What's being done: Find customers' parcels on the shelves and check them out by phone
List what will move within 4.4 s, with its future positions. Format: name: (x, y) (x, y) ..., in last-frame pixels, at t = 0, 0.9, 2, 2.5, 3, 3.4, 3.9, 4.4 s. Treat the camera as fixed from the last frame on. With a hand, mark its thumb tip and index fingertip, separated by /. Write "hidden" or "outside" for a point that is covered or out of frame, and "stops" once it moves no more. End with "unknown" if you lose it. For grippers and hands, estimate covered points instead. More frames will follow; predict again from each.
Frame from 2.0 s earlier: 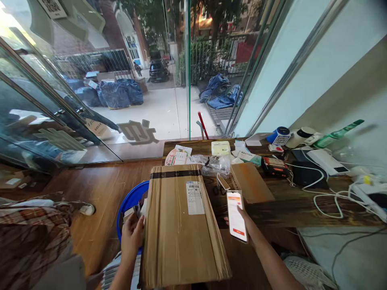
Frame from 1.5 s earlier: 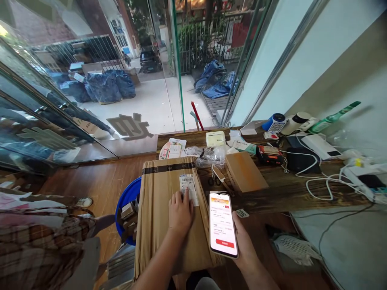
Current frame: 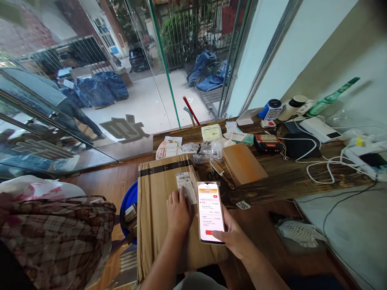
smartphone: (210, 213) (208, 210) (206, 205) (205, 205) (207, 202) (207, 207) (203, 226) outside
left hand: (185, 197)/(183, 187) (186, 197)/(184, 185) (186, 197)/(182, 187) (187, 197)/(185, 183) (188, 194)/(186, 181) (188, 194)/(186, 180) (179, 213)/(195, 206) outside
right hand: (214, 231)/(209, 198) (212, 231)/(206, 196) (209, 223)/(204, 194) (208, 222)/(203, 192) (209, 220)/(206, 192) (209, 229)/(207, 194) (210, 226)/(202, 208) outside/(160, 271)

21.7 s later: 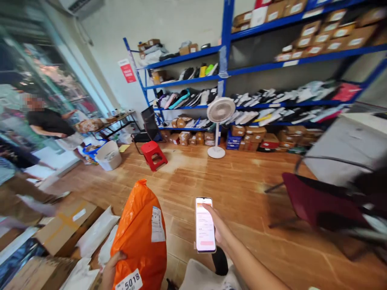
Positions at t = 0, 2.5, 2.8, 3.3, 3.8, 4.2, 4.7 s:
smartphone: (205, 225) (106, 115) (100, 114) (93, 117) stops
right hand: (200, 203)/(200, 211) (105, 113)/(105, 115) (100, 113)/(101, 114) (92, 115)/(92, 117) stops

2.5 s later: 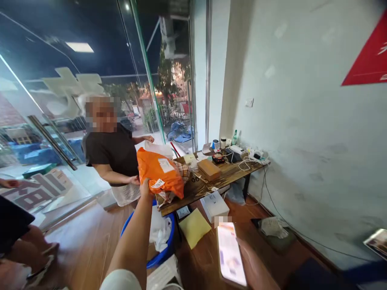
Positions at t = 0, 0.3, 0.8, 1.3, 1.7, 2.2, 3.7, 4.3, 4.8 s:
smartphone: (230, 254) (206, 206) (168, 268) outside outside outside outside outside hidden
orange plastic parcel: (160, 172) (165, 174) (141, 177) (141, 177) (141, 177) (141, 177) (141, 177) hidden hidden
left hand: (154, 177)/(155, 178) (166, 192)/(165, 190) (156, 264)/(168, 250) outside outside outside outside outside unknown
right hand: (229, 229)/(221, 230) (211, 205)/(205, 200) outside/(169, 246) outside outside outside outside (153, 270)/(139, 285) unknown

